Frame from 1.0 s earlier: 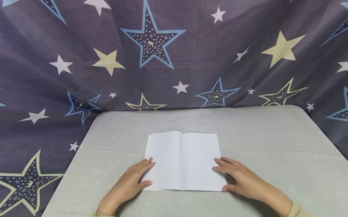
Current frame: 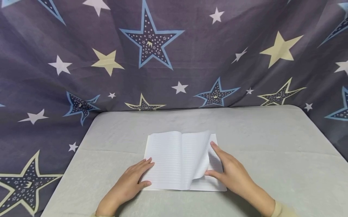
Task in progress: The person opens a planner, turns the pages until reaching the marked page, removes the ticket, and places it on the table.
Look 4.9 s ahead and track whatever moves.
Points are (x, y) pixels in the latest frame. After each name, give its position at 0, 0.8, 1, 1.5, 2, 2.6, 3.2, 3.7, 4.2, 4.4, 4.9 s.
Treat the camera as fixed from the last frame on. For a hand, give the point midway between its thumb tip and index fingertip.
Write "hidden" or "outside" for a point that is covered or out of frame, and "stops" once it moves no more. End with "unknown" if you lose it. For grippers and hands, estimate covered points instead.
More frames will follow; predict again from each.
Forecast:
right hand: (204, 159) (174, 189) (174, 192) (177, 190) (203, 179) (210, 178) (207, 172) (198, 162) (172, 179) (170, 188) (176, 190)

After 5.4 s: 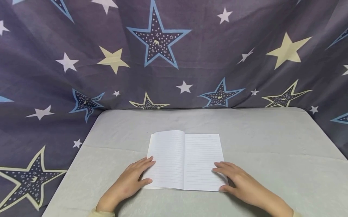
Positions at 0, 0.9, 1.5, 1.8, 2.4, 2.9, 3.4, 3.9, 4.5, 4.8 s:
right hand: (211, 179) (213, 167) (185, 172) (177, 188) (177, 195) (199, 182) (216, 177) (216, 176) (211, 168) (206, 159)

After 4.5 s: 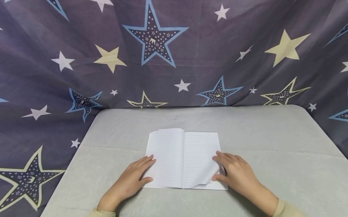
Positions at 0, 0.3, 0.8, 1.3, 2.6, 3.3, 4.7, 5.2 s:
left hand: (150, 169) (150, 169) (146, 168) (142, 160) (151, 171) (151, 171) (149, 165) (151, 170)
right hand: (210, 166) (204, 158) (178, 182) (178, 191) (215, 175) (210, 161) (176, 192) (199, 177)

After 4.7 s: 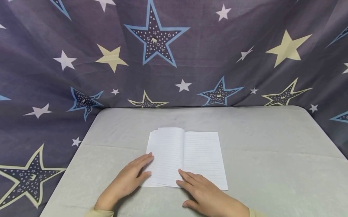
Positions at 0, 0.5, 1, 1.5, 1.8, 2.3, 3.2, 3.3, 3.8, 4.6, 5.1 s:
right hand: (176, 192) (199, 177) (214, 175) (212, 174) (213, 173) (213, 172) (174, 187) (173, 190) (173, 197) (196, 151) (196, 138)

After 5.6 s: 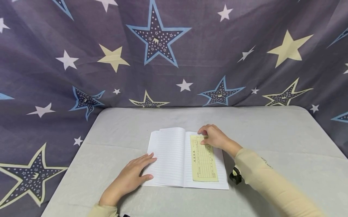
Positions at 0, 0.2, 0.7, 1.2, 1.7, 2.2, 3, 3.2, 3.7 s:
yellow paper ticket: (204, 158) (204, 158) (225, 156) (244, 151) stops
right hand: (196, 138) (196, 139) (216, 132) (236, 129) (233, 129) (226, 143) (215, 178) (215, 178) unknown

